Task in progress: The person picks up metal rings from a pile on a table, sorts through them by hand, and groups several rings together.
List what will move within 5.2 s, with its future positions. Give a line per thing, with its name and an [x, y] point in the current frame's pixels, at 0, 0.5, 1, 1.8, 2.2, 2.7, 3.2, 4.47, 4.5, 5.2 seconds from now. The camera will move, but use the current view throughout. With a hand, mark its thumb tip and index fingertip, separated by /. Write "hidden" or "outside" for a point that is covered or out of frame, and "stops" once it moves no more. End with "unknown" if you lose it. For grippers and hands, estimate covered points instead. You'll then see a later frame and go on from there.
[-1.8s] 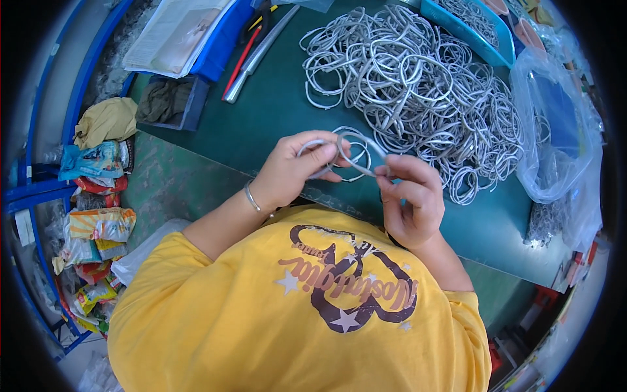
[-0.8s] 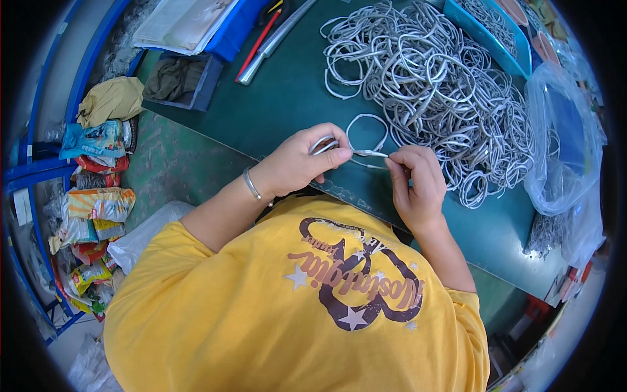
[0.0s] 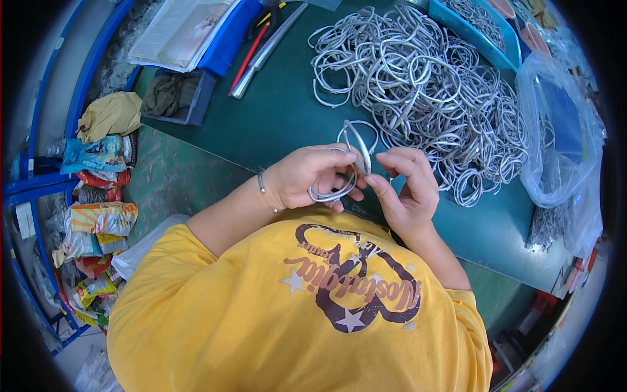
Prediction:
bunch of silver metal rings: [332, 179] [332, 184] [324, 155] [295, 157] [293, 152] [311, 163] [308, 149] [327, 165] [328, 166] [333, 165]
silver metal ring: [358, 148] [358, 146] [365, 160] hidden hidden hidden hidden hidden hidden hidden
silver metal ring: [358, 140] [358, 140] [358, 140] [358, 140] [361, 144] [356, 173] [372, 151] hidden hidden hidden
silver metal ring: hidden hidden hidden [407, 178] [407, 178] [407, 178] [407, 178] [407, 178] [407, 178] [380, 168]
left hand: [348, 151]/[362, 168] [352, 156]/[366, 174] [346, 156]/[356, 152] [314, 140]/[324, 142] [302, 128]/[311, 133] [339, 170]/[334, 163] [332, 148]/[332, 141] [326, 125]/[358, 140] [326, 128]/[352, 142] [355, 177]/[358, 174]
right hand: [367, 178]/[381, 156] [371, 173]/[373, 166] [385, 174]/[386, 163] [517, 50]/[516, 38] [357, 168]/[357, 160] [376, 171]/[375, 175] [389, 165]/[398, 162] [419, 191]/[423, 177] [419, 198]/[423, 183] [389, 196]/[395, 183]

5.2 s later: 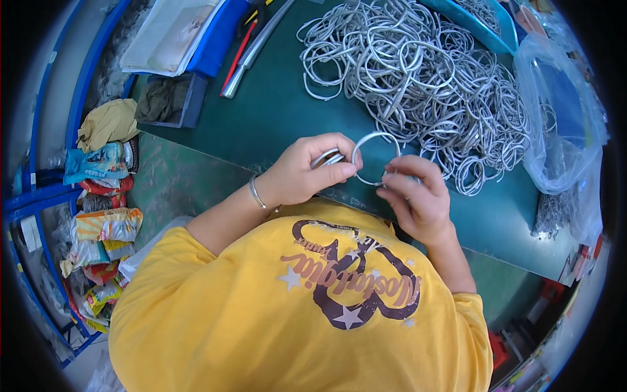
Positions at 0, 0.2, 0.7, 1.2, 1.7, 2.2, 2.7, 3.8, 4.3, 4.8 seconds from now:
bunch of silver metal rings: [327, 159] [331, 171] [332, 173] [335, 174] [339, 163] [327, 154] [334, 165] [326, 144] [335, 156] [328, 159]
silver metal ring: [376, 159] [382, 171] [384, 168] [386, 166] [389, 145] hidden hidden hidden hidden hidden
silver metal ring: [403, 180] [403, 180] [403, 180] [403, 180] [403, 180] [399, 176] [372, 178] [379, 155] [363, 161] [407, 167]
left hand: [350, 169]/[354, 166] [353, 180]/[358, 175] [352, 148]/[358, 164] [361, 153]/[362, 162] [359, 142]/[363, 148] [317, 110]/[362, 124] [357, 155]/[363, 157] [352, 162]/[353, 144] [351, 168]/[358, 154] [348, 151]/[352, 144]
right hand: [387, 188]/[392, 174] [402, 177]/[416, 148] [387, 185]/[403, 181] [386, 198]/[385, 188] [404, 154]/[402, 154] [383, 186]/[397, 182] [390, 183]/[393, 177] [394, 156]/[392, 146] [374, 167]/[376, 158] [423, 150]/[414, 144]

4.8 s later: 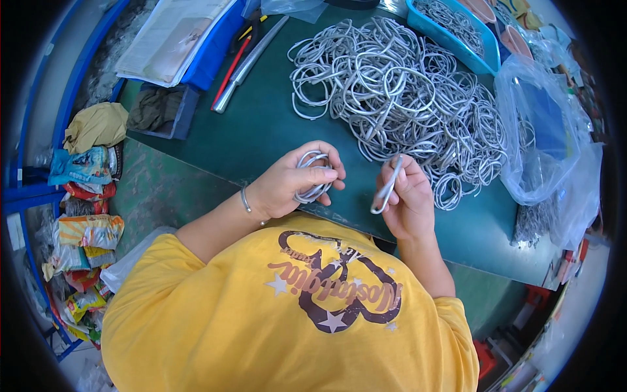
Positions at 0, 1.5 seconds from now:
bunch of silver metal rings: [312, 176] [438, 179]
left hand: [332, 169]/[335, 162] [339, 176]/[361, 169]
right hand: [402, 169]/[394, 162] [454, 180]/[457, 160]

